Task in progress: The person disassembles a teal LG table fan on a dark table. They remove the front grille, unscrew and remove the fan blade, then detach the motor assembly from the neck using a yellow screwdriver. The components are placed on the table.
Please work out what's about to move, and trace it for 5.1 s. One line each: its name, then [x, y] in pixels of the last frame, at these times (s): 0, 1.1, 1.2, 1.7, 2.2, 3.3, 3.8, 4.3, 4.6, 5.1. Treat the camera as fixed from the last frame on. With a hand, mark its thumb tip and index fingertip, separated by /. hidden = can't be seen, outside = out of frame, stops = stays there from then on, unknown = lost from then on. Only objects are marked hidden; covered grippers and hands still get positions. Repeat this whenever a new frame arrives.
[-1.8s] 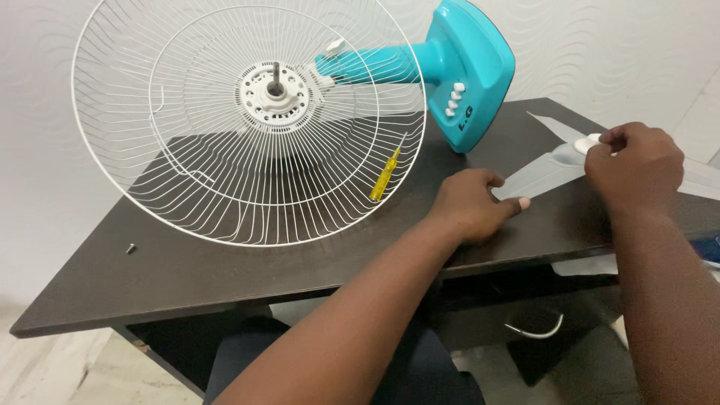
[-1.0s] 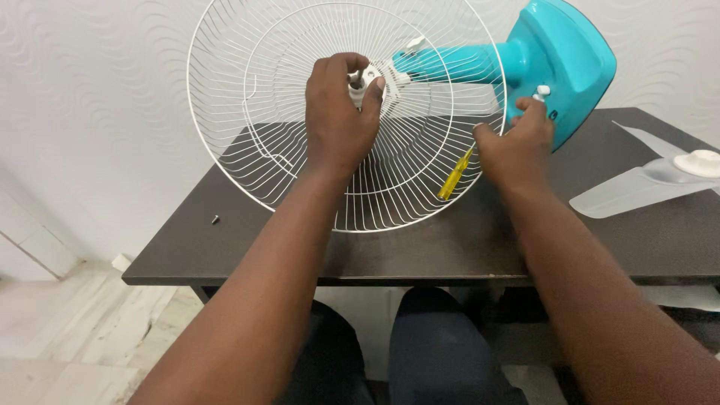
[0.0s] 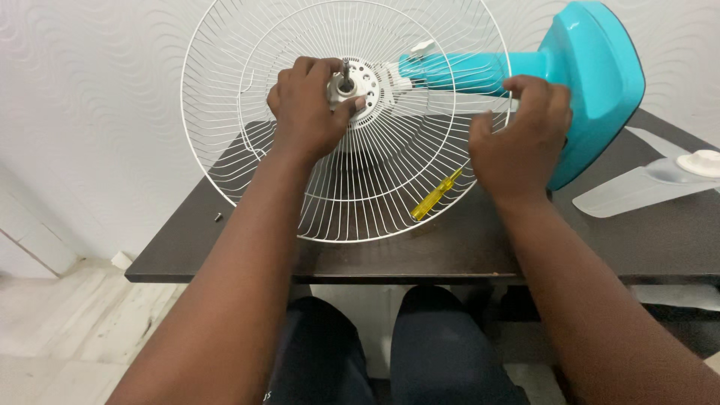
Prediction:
left hand: [361, 104]/[339, 70] [333, 104]/[326, 97] [333, 104]/[326, 97] [357, 114]/[346, 105] [329, 109]/[315, 73] [328, 113]/[325, 83] [327, 110]/[327, 82] [329, 112]/[327, 81] [332, 108]/[327, 80] [334, 107]/[330, 80]
right hand: [491, 112]/[509, 88] [367, 105]/[356, 64] [366, 107]/[356, 65] [360, 83]/[342, 72] [344, 109]/[354, 64] [344, 107]/[356, 59] [418, 55]/[442, 45] [419, 57]/[442, 51] stops

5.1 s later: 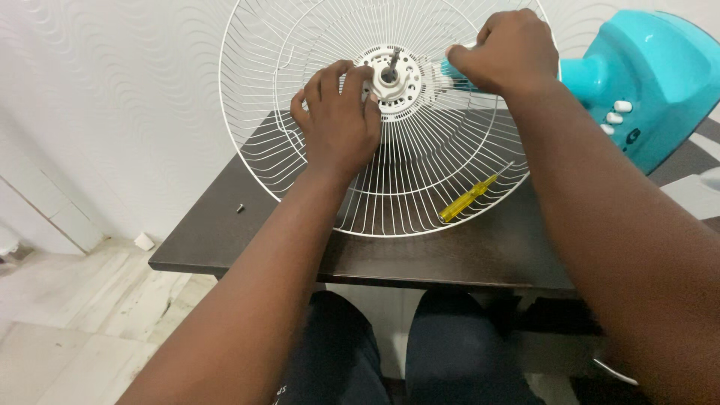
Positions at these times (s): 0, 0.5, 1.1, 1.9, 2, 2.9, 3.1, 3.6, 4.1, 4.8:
right hand: [458, 56]/[486, 51] [446, 63]/[480, 49] [453, 66]/[470, 63] [443, 71]/[456, 56] [446, 72]/[464, 50] [444, 59]/[464, 45] [444, 59]/[464, 45] [444, 65]/[467, 45] [389, 103]/[410, 66] [376, 105]/[385, 64]

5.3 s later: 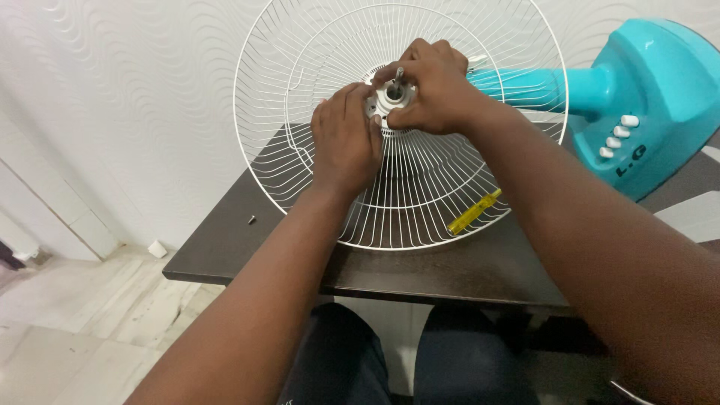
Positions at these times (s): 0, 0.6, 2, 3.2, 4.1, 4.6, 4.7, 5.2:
left hand: [376, 120]/[367, 85] [379, 117]/[372, 83] [372, 119]/[361, 77] [381, 124]/[384, 115] [373, 123]/[365, 81] [375, 121]/[375, 108] [374, 118]/[368, 95] [372, 121]/[367, 80]
right hand: [393, 124]/[381, 84] [394, 117]/[404, 70] [384, 119]/[386, 70] [418, 89]/[417, 51] [394, 114]/[397, 63] [407, 97]/[407, 55] [398, 107]/[404, 57] [388, 114]/[394, 59]

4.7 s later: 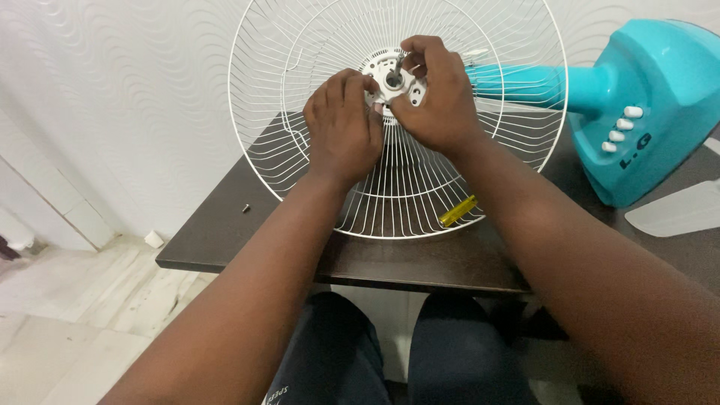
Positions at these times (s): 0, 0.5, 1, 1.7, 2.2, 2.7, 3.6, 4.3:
left hand: [377, 108]/[372, 85] [375, 111]/[371, 70] [377, 112]/[369, 85] [379, 111]/[371, 74] [377, 116]/[373, 78] [369, 107]/[375, 74] [366, 92]/[376, 69] [364, 99]/[374, 90]
right hand: [401, 97]/[409, 47] [392, 105]/[399, 48] [403, 99]/[401, 55] [390, 106]/[400, 52] [386, 107]/[400, 50] [386, 106]/[399, 57] [386, 104]/[396, 60] [412, 92]/[413, 58]

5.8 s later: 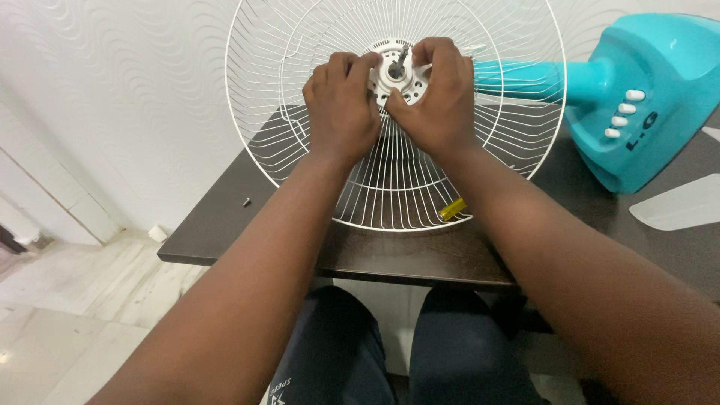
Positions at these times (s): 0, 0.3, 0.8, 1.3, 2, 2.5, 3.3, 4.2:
left hand: [367, 94]/[375, 58] [368, 91]/[375, 78] [373, 96]/[381, 49] [374, 96]/[375, 52] [377, 99]/[372, 74] [379, 95]/[366, 51] [370, 94]/[372, 56] [377, 95]/[380, 50]
right hand: [396, 96]/[419, 55] [417, 84]/[418, 53] [416, 81]/[424, 55] [397, 91]/[422, 37] [418, 74]/[426, 49] [406, 81]/[423, 51] [398, 92]/[419, 36] [396, 92]/[418, 44]

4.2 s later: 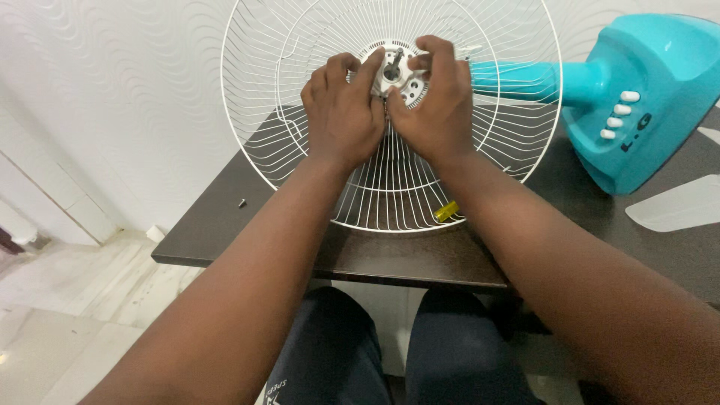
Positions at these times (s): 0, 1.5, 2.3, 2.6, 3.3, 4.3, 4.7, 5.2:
left hand: [375, 96]/[377, 51] [373, 98]/[380, 48] [375, 95]/[378, 82] [381, 98]/[374, 56] [389, 101]/[378, 51] [391, 102]/[379, 49] [393, 95]/[369, 71] [394, 101]/[374, 60]
right hand: [393, 93]/[415, 46] [409, 88]/[421, 42] [422, 78]/[435, 36] [413, 82]/[427, 40] [410, 85]/[429, 37] [411, 84]/[427, 35] [408, 90]/[418, 40] [414, 81]/[424, 43]

